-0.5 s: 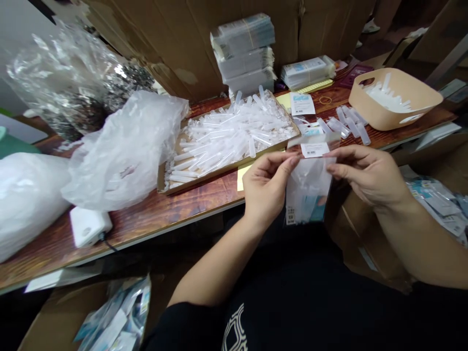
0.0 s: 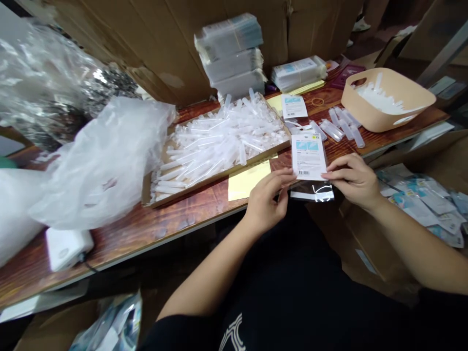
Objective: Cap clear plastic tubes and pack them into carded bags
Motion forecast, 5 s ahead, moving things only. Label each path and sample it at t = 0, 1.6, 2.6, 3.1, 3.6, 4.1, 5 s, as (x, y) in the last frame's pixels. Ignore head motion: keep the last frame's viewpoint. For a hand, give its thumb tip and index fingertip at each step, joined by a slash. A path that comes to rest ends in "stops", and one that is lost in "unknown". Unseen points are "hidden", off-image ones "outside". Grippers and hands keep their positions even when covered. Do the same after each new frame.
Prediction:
carded clear bag of tubes: (309, 160) (310, 165) (324, 180) (333, 202) (337, 209) (341, 211) (321, 209)
left hand: (286, 186)/(295, 183) (310, 191)/(306, 198) (341, 200)/(339, 215) (315, 209)/(319, 201) (321, 215)/(321, 211) (316, 213)/(322, 217) (277, 197)/(282, 215)
right hand: (325, 173)/(322, 178) (362, 83)/(392, 91) (344, 194)/(349, 208) (357, 211)/(368, 224) (360, 217)/(367, 219) (361, 213)/(374, 218) (350, 224)/(360, 211)

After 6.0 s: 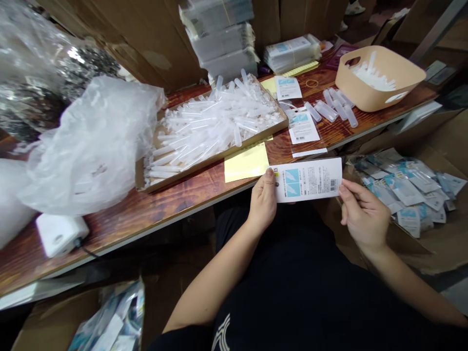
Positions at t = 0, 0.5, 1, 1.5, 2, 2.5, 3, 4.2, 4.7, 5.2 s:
carded clear bag of tubes: (307, 180) (305, 185) (298, 188) (301, 207) (312, 221) (300, 154) (293, 157) (289, 162) (287, 161) (285, 160)
left hand: (272, 167)/(286, 185) (300, 190)/(299, 188) (295, 189)/(294, 188) (287, 196)/(293, 197) (289, 190)/(301, 207) (279, 174)/(274, 158) (278, 181)/(287, 178) (291, 191)/(286, 191) (287, 188)/(280, 192) (287, 183)/(273, 194)
right hand: (339, 189)/(338, 181) (328, 189)/(333, 180) (327, 191)/(327, 176) unknown

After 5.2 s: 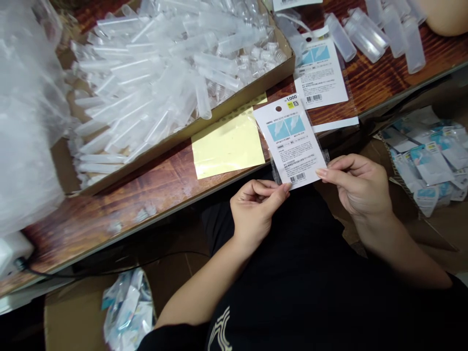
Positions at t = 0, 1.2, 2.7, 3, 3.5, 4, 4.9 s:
carded clear bag of tubes: (291, 142) (300, 145) (441, 332) (433, 345) (415, 335) (417, 329) outside
left hand: (294, 186)/(272, 199) (311, 185)/(281, 197) (358, 232)/(313, 214) outside/(340, 278) (359, 315)/(351, 299) (359, 318)/(320, 266) (331, 305)/(321, 263)
right hand: (315, 172)/(331, 169) (310, 169)/(303, 151) unknown

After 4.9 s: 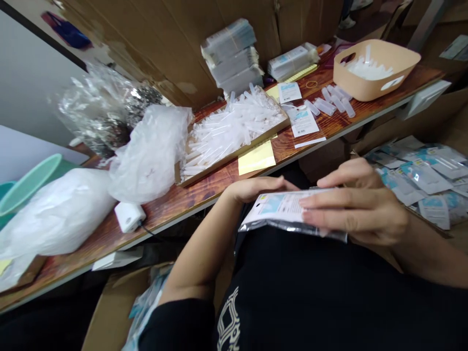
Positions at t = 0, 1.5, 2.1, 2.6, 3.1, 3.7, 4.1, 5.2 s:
carded clear bag of tubes: (291, 211) (438, 155) hidden hidden hidden hidden hidden hidden
carded clear bag of tubes: (290, 92) (290, 92) (290, 92) (287, 66) (297, 147) (290, 196) (286, 192) (286, 121)
white adhesive liner strip: hidden hidden hidden (298, 61) (298, 91) (299, 149) (284, 144) (289, 99)
left hand: (284, 177)/(296, 195) (357, 145)/(363, 126) (304, 145)/(303, 144) (302, 141)/(299, 137) (289, 149)/(294, 144) (291, 197)/(295, 200) (286, 191)/(291, 194) (277, 114)/(275, 113)
right hand: (322, 223)/(301, 221) (439, 185)/(465, 167) (302, 97)/(305, 101) (299, 43)/(305, 66) unknown

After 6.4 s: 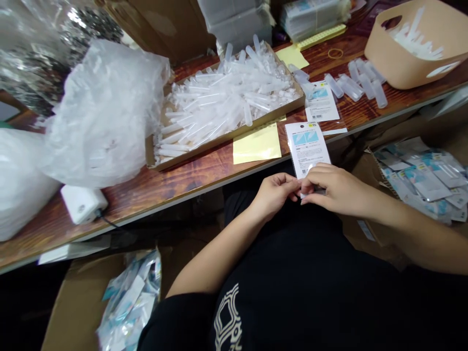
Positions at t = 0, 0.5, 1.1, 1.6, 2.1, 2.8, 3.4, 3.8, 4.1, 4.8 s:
carded clear bag of tubes: (308, 149) (301, 142) (297, 139) (294, 139) (296, 132) (299, 139) (306, 143) (306, 145) stops
white adhesive liner strip: (303, 196) (305, 182) (299, 182) (349, 150) (433, 26) hidden hidden hidden hidden hidden
left hand: (308, 181)/(300, 188) (305, 171)/(296, 179) (300, 171)/(297, 177) (294, 164)/(287, 173) (301, 159)/(292, 167) (291, 166)/(282, 167) (291, 178)/(297, 174) (305, 176)/(304, 177) (306, 177)/(301, 177) (306, 171)/(296, 179)
right hand: (303, 197)/(307, 197) (313, 192)/(323, 194) (303, 182)/(304, 182) (373, 131)/(371, 144) outside (316, 164)/(309, 157) (323, 166)/(324, 163) (326, 167)/(328, 165) (328, 168)/(334, 168) (327, 164)/(333, 166)

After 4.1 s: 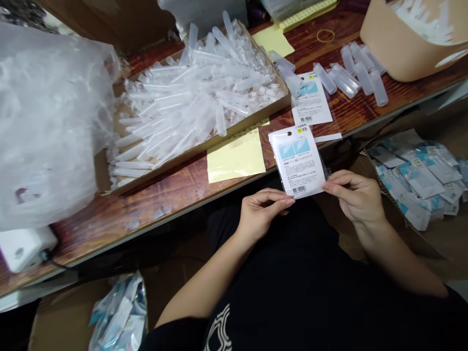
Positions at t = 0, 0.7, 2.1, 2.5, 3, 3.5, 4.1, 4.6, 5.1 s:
carded clear bag of tubes: (298, 162) (299, 159) (346, 215) (337, 300) (376, 266) outside outside hidden hidden
left hand: (297, 202)/(291, 200) (297, 192)/(286, 200) (336, 224)/(312, 210) unknown
right hand: (322, 186)/(329, 186) (321, 181)/(329, 184) (373, 249)/(354, 202) unknown

